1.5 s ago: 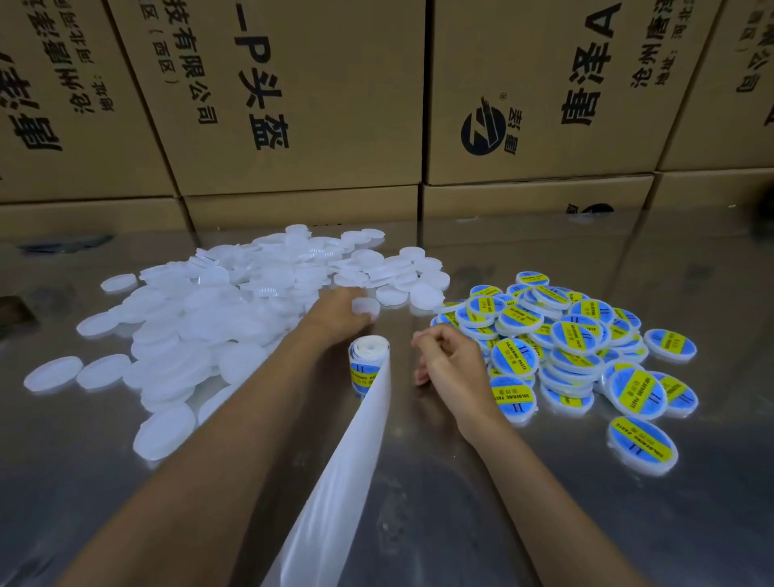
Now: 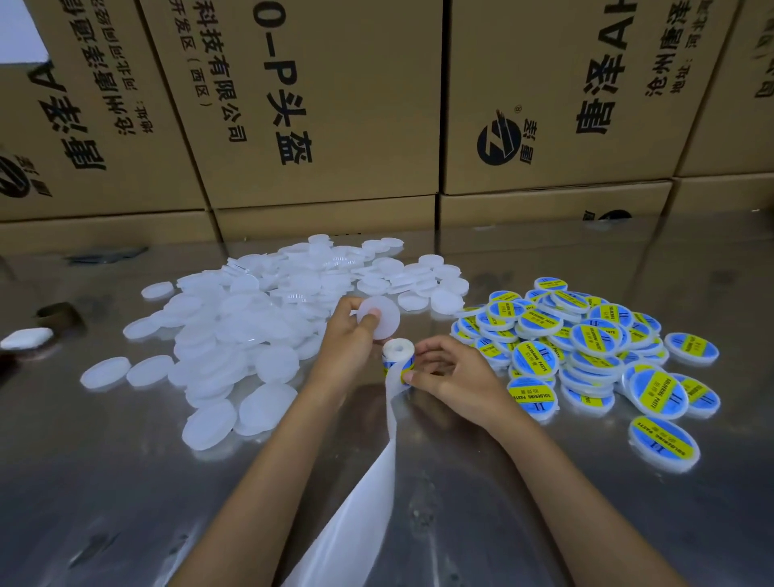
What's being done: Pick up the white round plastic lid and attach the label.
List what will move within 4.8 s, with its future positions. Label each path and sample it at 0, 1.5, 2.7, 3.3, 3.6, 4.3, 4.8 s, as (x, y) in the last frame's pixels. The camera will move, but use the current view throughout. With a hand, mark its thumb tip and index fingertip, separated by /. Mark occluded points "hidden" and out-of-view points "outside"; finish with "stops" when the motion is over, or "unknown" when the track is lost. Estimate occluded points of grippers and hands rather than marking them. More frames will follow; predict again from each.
white round plastic lid: (379, 317) (401, 322) (436, 328) (438, 322) (437, 325) (427, 335) (435, 344)
round blue and yellow label: hidden (454, 364) (436, 327) (438, 322) (437, 325) (427, 335) (435, 344)
left hand: (371, 312)/(373, 311) (391, 321)/(399, 314) (417, 325)/(435, 296) (418, 322)/(437, 292) (433, 334)/(439, 294) (414, 314)/(418, 311) (433, 351)/(433, 311)
right hand: (403, 378)/(412, 354) (448, 344)/(465, 363) (431, 321)/(451, 341) (420, 326)/(459, 348) (454, 311)/(470, 358) (406, 341)/(446, 365) (451, 315)/(444, 355)

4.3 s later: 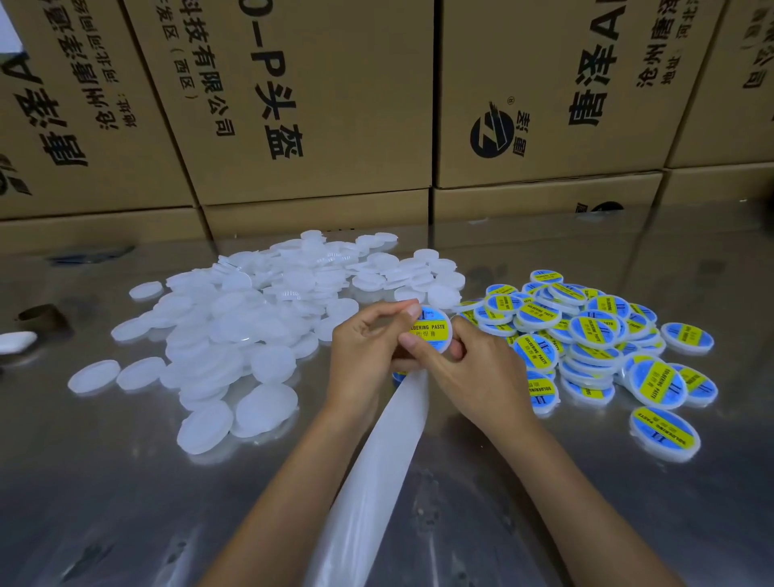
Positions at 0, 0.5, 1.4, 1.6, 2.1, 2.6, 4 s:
left hand: (415, 309)/(418, 306) (435, 346)/(434, 306) (440, 349)/(443, 308) (436, 340)/(425, 319) (423, 328)/(421, 297) (419, 327)/(399, 322) (346, 307)/(368, 303)
right hand: (407, 337)/(448, 360) (452, 310)/(446, 350) (453, 309)/(458, 352) (441, 312)/(445, 349) (447, 312)/(451, 362) (413, 329)/(415, 348) (554, 313)/(532, 310)

